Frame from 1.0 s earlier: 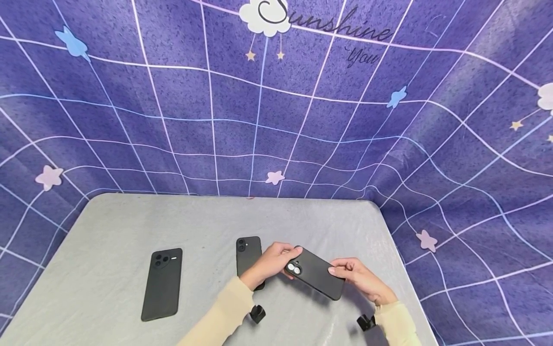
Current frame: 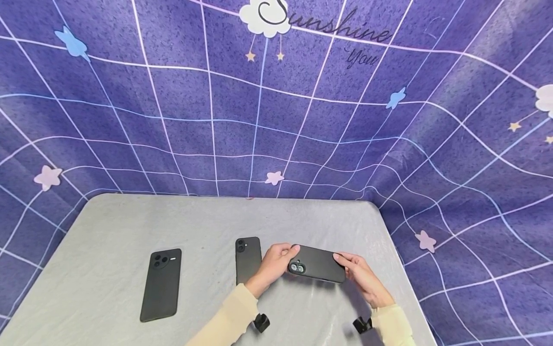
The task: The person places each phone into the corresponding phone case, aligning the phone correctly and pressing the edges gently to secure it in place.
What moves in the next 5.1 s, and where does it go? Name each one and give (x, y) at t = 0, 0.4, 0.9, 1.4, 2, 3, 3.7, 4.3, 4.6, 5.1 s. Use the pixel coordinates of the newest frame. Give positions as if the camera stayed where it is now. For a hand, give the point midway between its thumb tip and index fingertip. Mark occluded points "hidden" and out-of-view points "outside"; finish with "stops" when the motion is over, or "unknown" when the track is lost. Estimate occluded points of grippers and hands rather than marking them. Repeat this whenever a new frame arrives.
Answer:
left hand: (293, 253) (294, 253) (294, 255) (294, 255) (294, 254) (296, 260) (295, 263) (294, 260) (294, 259) (296, 256)

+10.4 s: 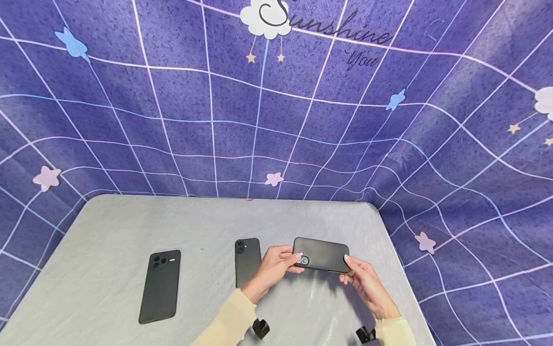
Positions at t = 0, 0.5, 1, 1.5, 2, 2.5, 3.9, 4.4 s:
right hand: (337, 260) (332, 268) (334, 269) (333, 272) (333, 273) (334, 270) (331, 275) (331, 274)

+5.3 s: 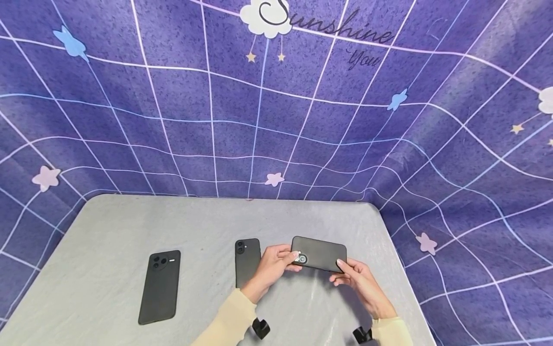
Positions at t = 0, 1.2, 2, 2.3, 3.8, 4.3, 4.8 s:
phone in black case: (319, 255) (323, 255) (322, 259) (324, 261) (323, 273) stops
right hand: (329, 263) (337, 263) (336, 257) (337, 255) (334, 261) stops

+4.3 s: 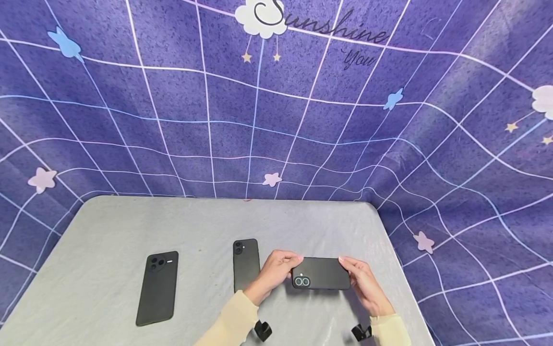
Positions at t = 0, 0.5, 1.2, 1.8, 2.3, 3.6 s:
phone in black case: (321, 273) (320, 274) (318, 274) (321, 262) (323, 257) (318, 261)
left hand: (298, 260) (298, 259) (296, 254) (281, 254) (259, 266) (186, 271)
right hand: (331, 261) (331, 264) (330, 268) (333, 267) (330, 267) (326, 273)

